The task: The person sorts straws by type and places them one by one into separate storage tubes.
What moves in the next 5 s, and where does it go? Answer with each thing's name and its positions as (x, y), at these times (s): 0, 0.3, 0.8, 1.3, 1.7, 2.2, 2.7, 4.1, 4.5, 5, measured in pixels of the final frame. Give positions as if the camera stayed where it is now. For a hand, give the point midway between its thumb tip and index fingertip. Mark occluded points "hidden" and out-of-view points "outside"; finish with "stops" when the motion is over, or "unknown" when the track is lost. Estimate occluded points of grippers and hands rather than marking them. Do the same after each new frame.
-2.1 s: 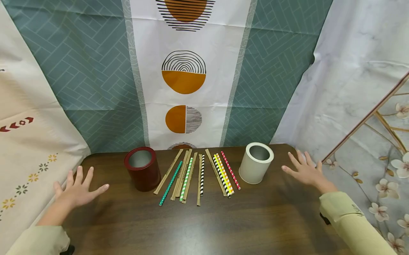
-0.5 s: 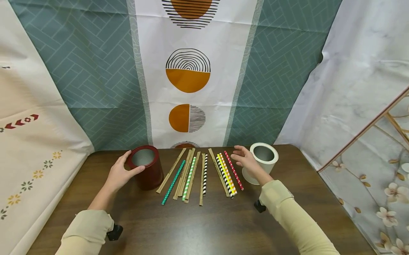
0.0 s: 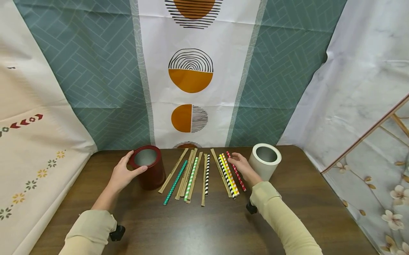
red straw with white dots: (236, 171) (234, 172) (228, 178) (228, 178) (227, 177) (228, 175) (222, 169) (184, 135) (170, 139) (159, 150)
right hand: (229, 157) (228, 159) (224, 166) (222, 171) (223, 171) (225, 168) (220, 162) (186, 129) (171, 134) (161, 144)

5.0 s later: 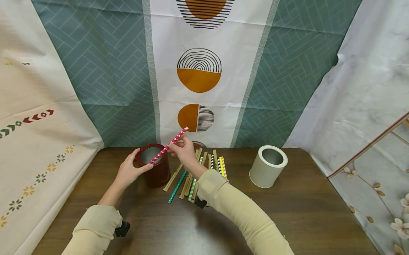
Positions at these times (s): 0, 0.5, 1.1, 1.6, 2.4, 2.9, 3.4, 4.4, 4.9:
red straw with white dots: (166, 149) (162, 157) stops
orange and white striped straw: (224, 168) (224, 168) (224, 168) (224, 168) (224, 168) (232, 175) (232, 175) (239, 181) (240, 179)
right hand: (168, 142) (168, 152) (187, 156) (202, 156) (221, 156) (222, 161) (223, 165) (227, 170) (228, 165)

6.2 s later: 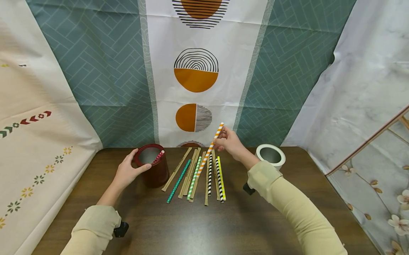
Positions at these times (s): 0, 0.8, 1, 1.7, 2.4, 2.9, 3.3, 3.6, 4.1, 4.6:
orange and white striped straw: (210, 150) (195, 138) (188, 141) (177, 142) (168, 146) (161, 153) (159, 156) stops
right hand: (212, 138) (202, 129) (196, 131) (183, 134) (173, 137) (168, 144) (170, 149) (176, 149) (188, 152) (202, 154)

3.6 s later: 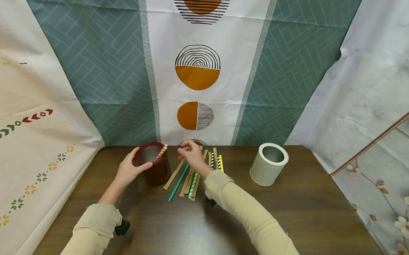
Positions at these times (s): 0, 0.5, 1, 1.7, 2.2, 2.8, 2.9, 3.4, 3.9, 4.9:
yellow straw: (222, 165) (222, 165) (222, 165) (222, 165) (224, 177) (228, 179) (228, 180) (230, 181) (227, 178) (215, 156)
right hand: (177, 148) (189, 151) (204, 153) (217, 156) (219, 161) (221, 167) (221, 168) (222, 168) (222, 163) (216, 142)

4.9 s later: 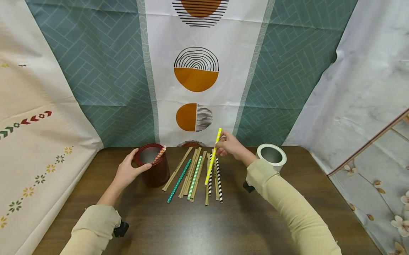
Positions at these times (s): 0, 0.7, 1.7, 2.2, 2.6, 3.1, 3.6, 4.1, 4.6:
yellow straw: (213, 157) (200, 140) (174, 141) (170, 143) (164, 146) (161, 152) (159, 155) stops
right hand: (214, 143) (203, 127) (179, 131) (174, 133) (169, 136) (165, 144) (170, 148) (181, 150) (192, 155)

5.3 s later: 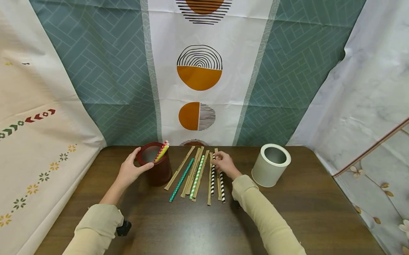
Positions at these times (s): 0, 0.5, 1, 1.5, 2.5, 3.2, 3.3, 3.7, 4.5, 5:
black and white striped straw: (222, 184) (222, 180) (223, 180) (229, 182) (223, 171) (208, 154) (207, 152) (196, 142) (178, 138) (171, 141)
right hand: (210, 158) (216, 162) (218, 166) (221, 168) (220, 155) (212, 141) (210, 138) (203, 129) (185, 129) (177, 133)

